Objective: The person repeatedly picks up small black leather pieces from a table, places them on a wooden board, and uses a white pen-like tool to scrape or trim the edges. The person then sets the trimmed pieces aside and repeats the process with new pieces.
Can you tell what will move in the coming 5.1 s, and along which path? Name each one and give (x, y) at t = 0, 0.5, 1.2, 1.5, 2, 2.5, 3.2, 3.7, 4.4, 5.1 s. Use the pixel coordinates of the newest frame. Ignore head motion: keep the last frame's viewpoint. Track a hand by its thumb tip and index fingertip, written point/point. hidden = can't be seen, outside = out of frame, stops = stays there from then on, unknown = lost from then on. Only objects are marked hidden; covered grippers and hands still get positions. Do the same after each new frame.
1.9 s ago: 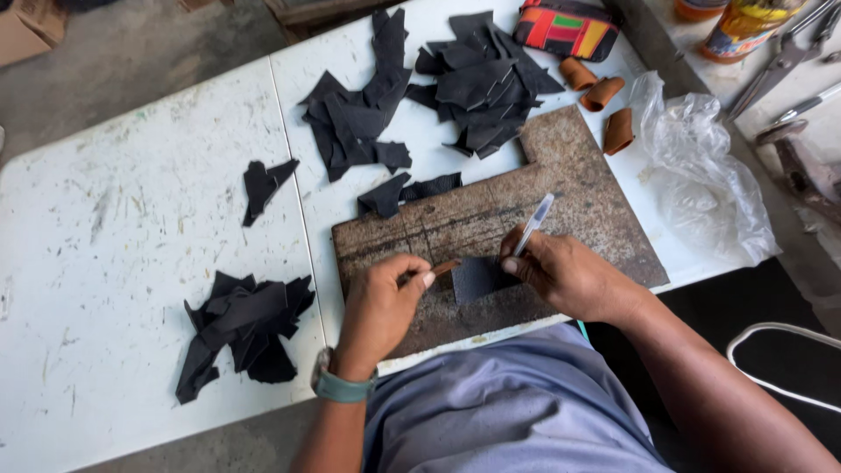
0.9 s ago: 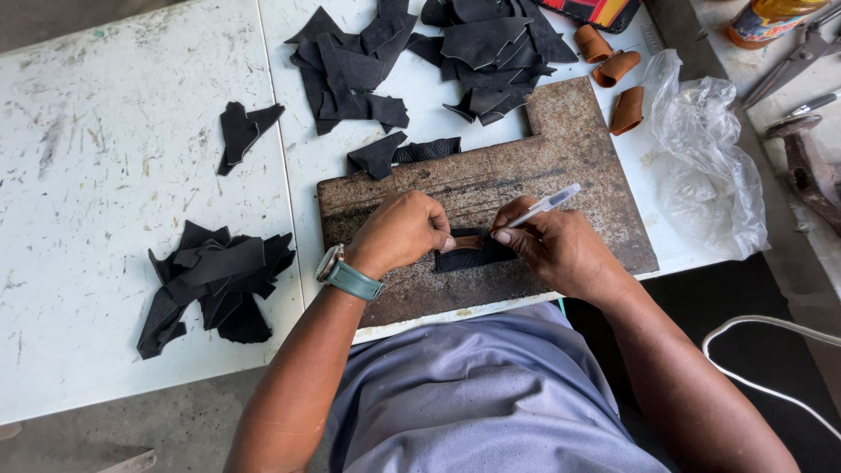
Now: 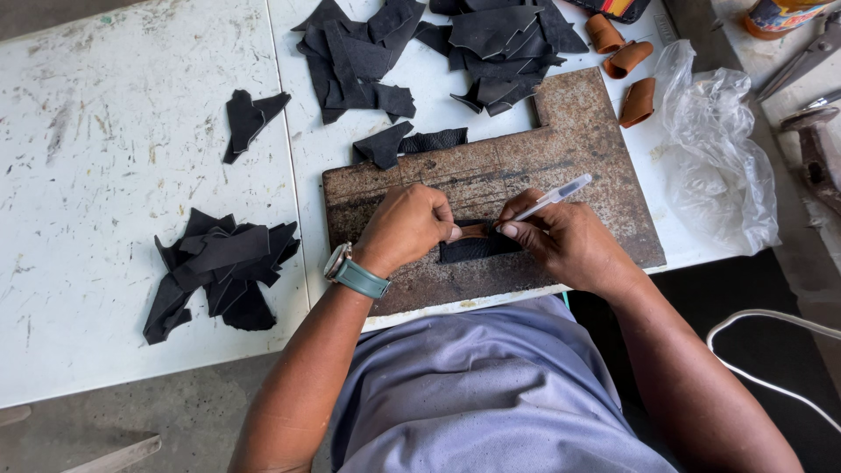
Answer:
white pen: (548, 200) (536, 197) (438, 209) (431, 206) (431, 201) (436, 194) (483, 179) (444, 196) (468, 184) (509, 200)
small brown template strip: (474, 231) (461, 232) hidden hidden hidden hidden (457, 236) hidden hidden (470, 229)
small black leather piece: (476, 246) (471, 239) (452, 252) (449, 248) (451, 249) (449, 248) (464, 242) (452, 249) (454, 244) (487, 245)
left hand: (461, 235)/(446, 230) (477, 270)/(463, 238) (493, 292)/(482, 283) (495, 289)/(485, 285) (496, 285)/(486, 283) (495, 276)/(478, 265) (493, 278)/(471, 242) (499, 280)/(472, 244) (497, 282)/(476, 250) (455, 264)/(470, 235)
right hand: (504, 232)/(502, 221) (498, 228)/(499, 218) (428, 242)/(427, 231) (425, 239)/(423, 225) (426, 239)/(427, 228) (427, 234)/(426, 217) (467, 219)/(471, 211) (445, 228)/(450, 214) (449, 223)/(452, 217) (489, 226)/(490, 216)

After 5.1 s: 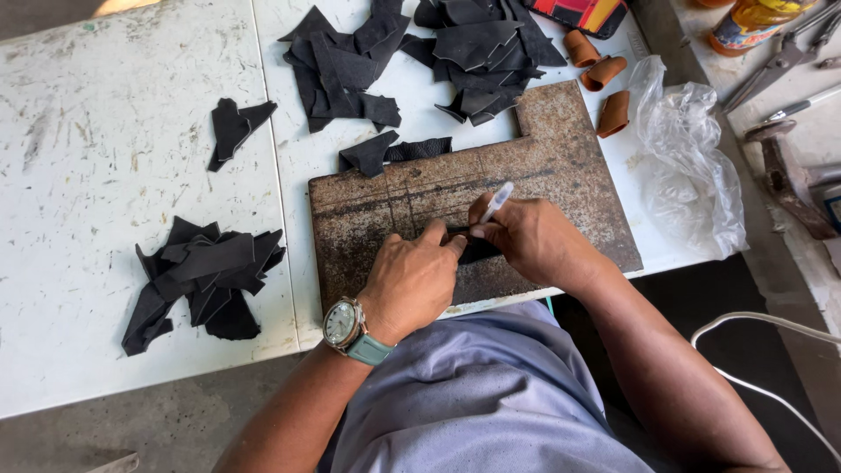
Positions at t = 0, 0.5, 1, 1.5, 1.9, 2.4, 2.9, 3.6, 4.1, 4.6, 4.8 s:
white pen: (495, 204) (500, 194) (496, 202) (475, 216) (479, 219) (490, 207) (470, 217) (503, 197) (487, 272) (471, 263) (487, 257)
small brown template strip: (459, 233) (459, 232) (458, 233) (456, 235) (454, 237) (452, 240) (455, 241) (458, 242) (462, 245) (430, 238) (451, 235)
small black leather piece: (474, 248) (477, 246) (462, 254) (450, 258) (448, 257) (458, 253) (448, 256) (462, 254) (449, 245) (441, 252) (448, 247)
left hand: (444, 267)/(458, 239) (442, 264)/(463, 237) (425, 246)/(459, 240) (429, 238)/(446, 236) (432, 240)/(446, 234) (436, 240)/(461, 232) (435, 244)/(450, 236) (442, 252)/(456, 240) (445, 253)/(436, 231) (436, 243)/(427, 221) (440, 247)/(435, 224)
right hand: (476, 229)/(478, 220) (476, 224)/(478, 216) (475, 238)/(476, 227) (443, 249)/(443, 234) (443, 247)/(443, 234) (477, 238)/(473, 225) (446, 246)/(445, 231) (477, 229)/(481, 223) (467, 246)/(466, 223) (462, 247)/(452, 221) (485, 245)/(482, 223)

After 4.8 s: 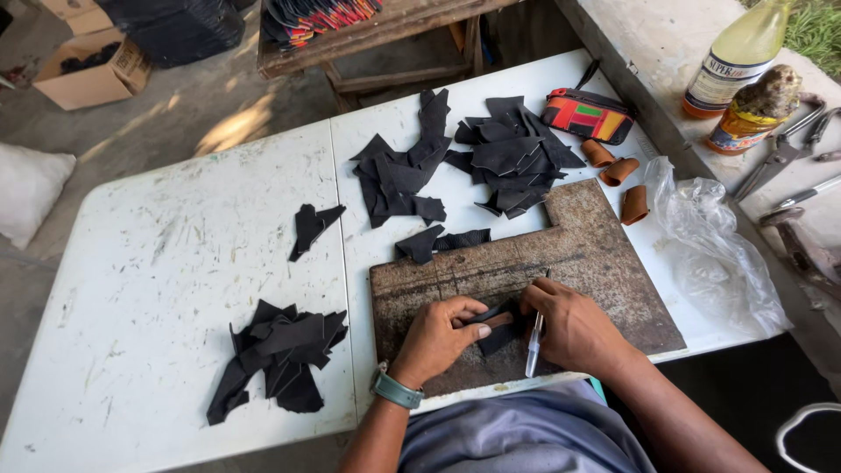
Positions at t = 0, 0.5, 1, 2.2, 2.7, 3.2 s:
white pen: (535, 342) (543, 335) (575, 321) (576, 322) stops
small brown template strip: (499, 321) (500, 313) (534, 277) stops
small black leather piece: (497, 332) (499, 336) (476, 316) hidden hidden hidden
triangular black leather scrap: (419, 244) (419, 244) (419, 244) (419, 244) (412, 256) (352, 251)
left hand: (489, 332)/(484, 311) (492, 331)/(480, 320) (467, 310)/(462, 310) (243, 330)/(239, 327) (420, 289)/(392, 245) (418, 243)/(408, 214)
right hand: (532, 330)/(527, 310) (517, 314)/(514, 303) (557, 290)/(543, 286) (563, 302)/(547, 289) stops

